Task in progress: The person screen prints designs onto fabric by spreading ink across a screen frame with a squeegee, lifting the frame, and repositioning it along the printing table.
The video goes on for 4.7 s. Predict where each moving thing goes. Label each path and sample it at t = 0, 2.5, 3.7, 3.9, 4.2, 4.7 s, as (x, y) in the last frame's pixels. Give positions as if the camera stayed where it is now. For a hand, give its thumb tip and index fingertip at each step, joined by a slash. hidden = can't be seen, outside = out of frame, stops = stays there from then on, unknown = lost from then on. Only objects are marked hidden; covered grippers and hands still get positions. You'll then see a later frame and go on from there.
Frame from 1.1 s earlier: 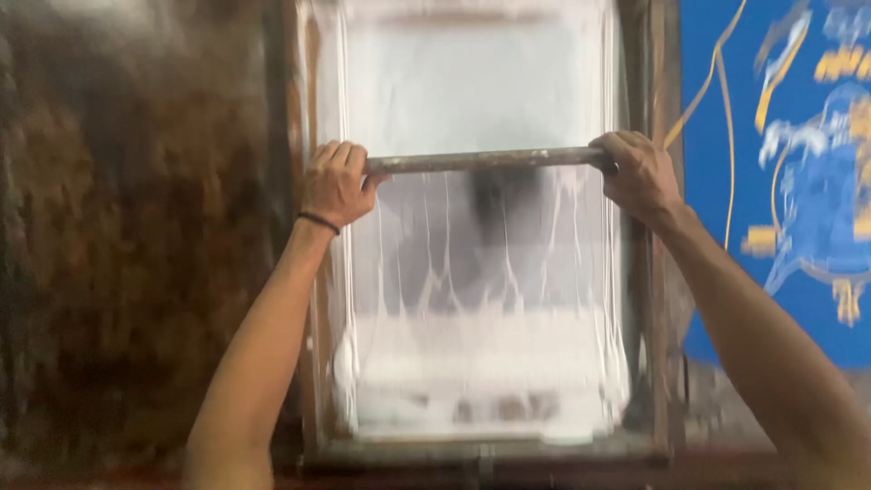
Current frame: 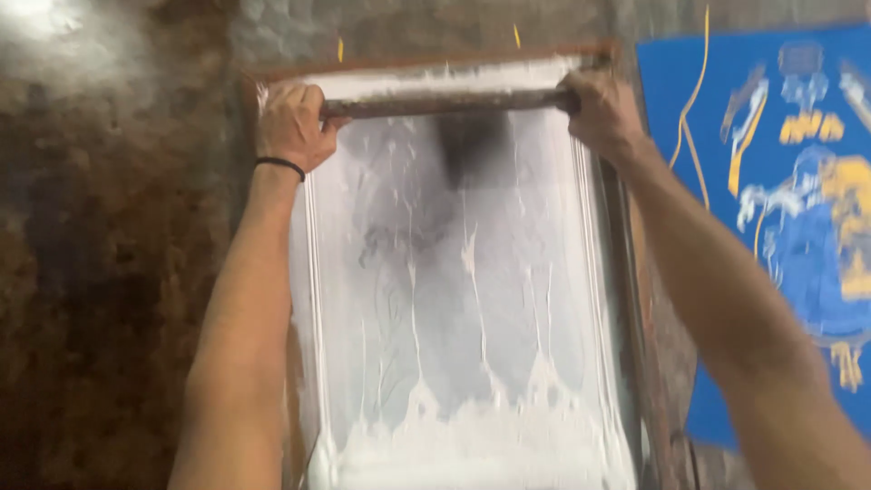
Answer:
wooden squeegee: (446, 103) outside (479, 462) (485, 466) (486, 477) (481, 466)
wooden screen printing frame: (460, 306) (433, 320) (459, 292) (470, 294) (464, 287) (456, 296)
left hand: (342, 121)/(317, 111) (326, 314)/(317, 325) (253, 396)/(256, 407) (263, 406)/(268, 415) (259, 416)/(265, 424) (258, 421)/(260, 430)
right hand: (566, 100)/(565, 95) (651, 427)/(657, 425) (654, 369)/(657, 370) (660, 375)/(664, 379) (663, 377)/(667, 378) (647, 396)/(661, 382)

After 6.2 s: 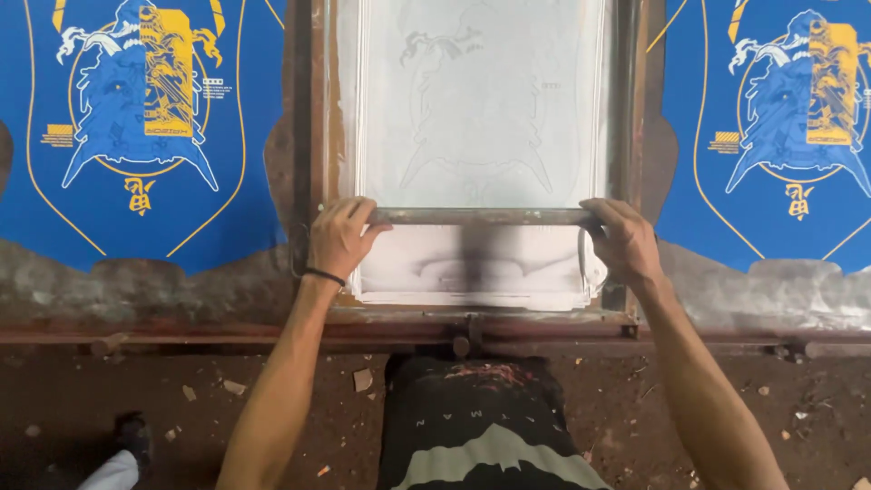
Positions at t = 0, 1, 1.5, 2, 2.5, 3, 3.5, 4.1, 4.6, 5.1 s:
wooden squeegee: (479, 216) (475, 212) outside (471, 98) (467, 106) outside (466, 132) (476, 222) (466, 285) (468, 316)
left hand: (388, 226)/(370, 205) (379, 203)/(363, 186) outside (374, 96)/(354, 86) (354, 98)/(343, 86) outside (362, 129)/(348, 113) (386, 234)/(364, 223) (400, 308)/(373, 286) (286, 235)/(269, 242)
right hand: (587, 221)/(583, 202) (588, 199)/(573, 189) outside (584, 88)/(577, 82) (597, 96)/(578, 92) outside (580, 128)/(574, 116) (595, 228)/(582, 218) (580, 301)/(568, 275) (646, 254)/(661, 235)

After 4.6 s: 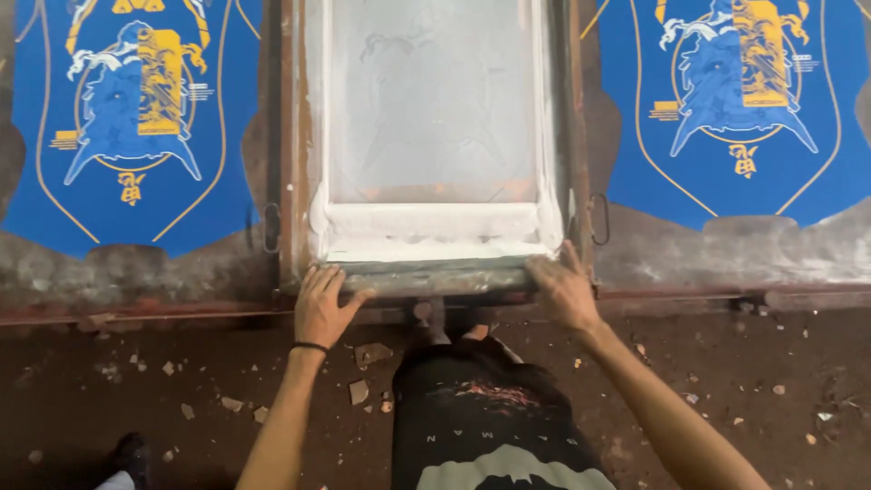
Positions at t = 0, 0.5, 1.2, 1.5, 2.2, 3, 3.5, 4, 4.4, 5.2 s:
wooden squeegee: (435, 278) (438, 308) (431, 294) (444, 288) (442, 283) (440, 308) (438, 297) (448, 278) (462, 258) (460, 228)
wooden screen printing frame: (433, 95) (433, 130) (419, 122) (430, 118) (432, 123) (425, 142) (425, 126) (452, 96) stops
left hand: (366, 291)/(341, 272) (269, 236)/(255, 244) (262, 218)/(268, 231) (265, 218)/(273, 224) (260, 211)/(271, 226) (270, 229)/(271, 241) (261, 221)/(249, 224) (376, 299)/(354, 267) (367, 267)/(352, 257) (370, 230)/(360, 206)
right hand: (540, 284)/(526, 259) (603, 239)/(616, 221) (607, 179)/(607, 195) (615, 175)/(611, 196) (611, 171)/(613, 189) (594, 203)/(602, 214) (586, 214)/(611, 201) (546, 278)/(537, 257) (564, 259)/(555, 248) (554, 213)/(543, 191)

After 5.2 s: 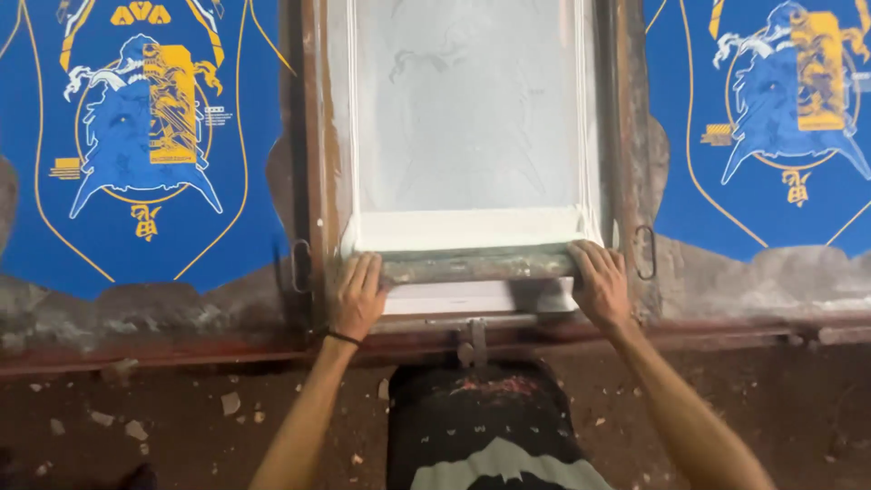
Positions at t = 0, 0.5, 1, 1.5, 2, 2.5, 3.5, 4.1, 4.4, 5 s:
wooden squeegee: (475, 264) (473, 247) (487, 41) outside (476, 217) (471, 46) (468, 166) (483, 262) (470, 302) (486, 350)
wooden screen printing frame: (470, 116) (470, 116) (470, 116) (470, 116) (470, 116) (470, 116) (470, 116) (470, 116) (470, 116) (473, 151)
left hand: (386, 279)/(376, 256) (385, 256)/(373, 229) (388, 39)/(376, 21) outside (387, 205)/(372, 187) (371, 39)/(361, 23) (369, 168)/(359, 146) (389, 278)/(376, 263) (394, 328)/(374, 300) (309, 262)/(299, 278)
right hand: (578, 262)/(568, 240) (576, 250)/(570, 225) (600, 36)/(590, 20) outside (589, 200)/(575, 190) (586, 34)/(578, 30) (580, 155)/(572, 139) (605, 263)/(590, 255) (595, 314)/(573, 290) (665, 256)/(674, 247)

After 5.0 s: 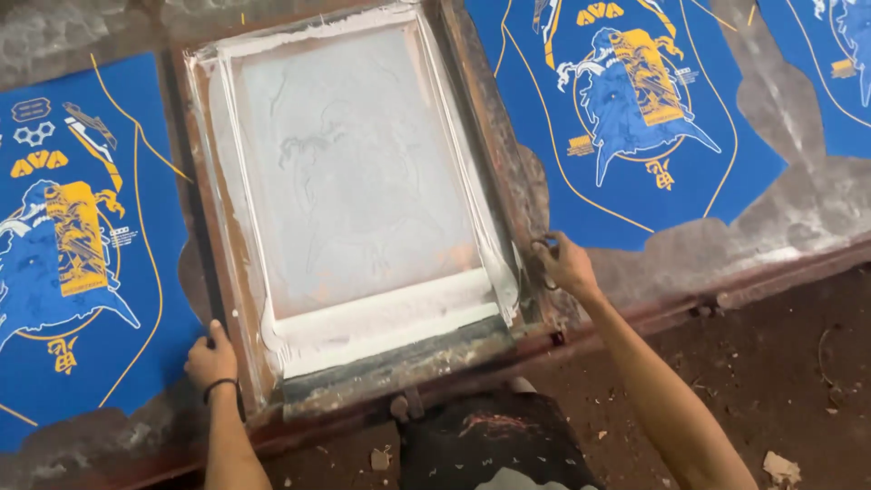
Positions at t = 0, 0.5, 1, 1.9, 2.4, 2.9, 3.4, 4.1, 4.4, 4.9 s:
wooden squeegee: (399, 370) (392, 345) (407, 316) (410, 349) (404, 323) (413, 277) (403, 270) (347, 15) outside outside
wooden screen printing frame: (365, 191) (352, 163) (378, 169) (378, 179) (375, 160) (369, 133) stops
left hand: (217, 320)/(212, 338) (212, 305)/(218, 312) (207, 288)/(220, 299) (233, 301)/(238, 314) (221, 287)/(205, 290) (333, 310)/(311, 289) (317, 288)/(296, 285) (262, 26)/(243, 14) (259, 18)/outside outside
right hand: (538, 248)/(547, 239) (533, 196)/(543, 209) (553, 175)/(554, 195) (545, 221)/(554, 232) (521, 244)/(530, 225) (500, 262)/(492, 244) (490, 244)/(484, 239) outside outside outside

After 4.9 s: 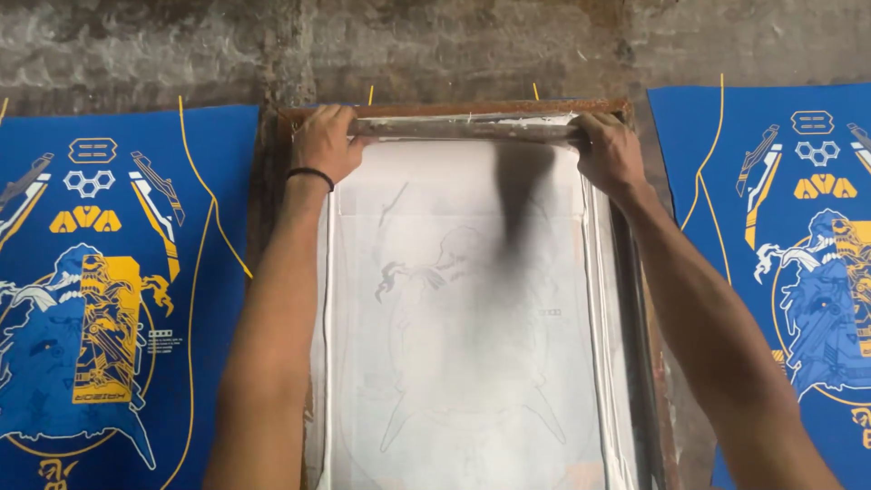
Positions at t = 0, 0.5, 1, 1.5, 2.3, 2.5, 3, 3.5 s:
wooden squeegee: (465, 128) (474, 337) outside outside outside outside outside outside
wooden screen printing frame: (465, 320) (465, 320) (465, 320) (465, 320) (465, 320) (466, 324) (458, 320) (492, 293)
left hand: (372, 137)/(351, 123) (359, 351)/(348, 336) outside outside outside outside outside (266, 482)/(265, 481)
right hand: (575, 136)/(577, 131) (608, 346)/(598, 336) outside outside outside outside/(715, 482) (714, 463)/(714, 476) (736, 442)/(724, 449)

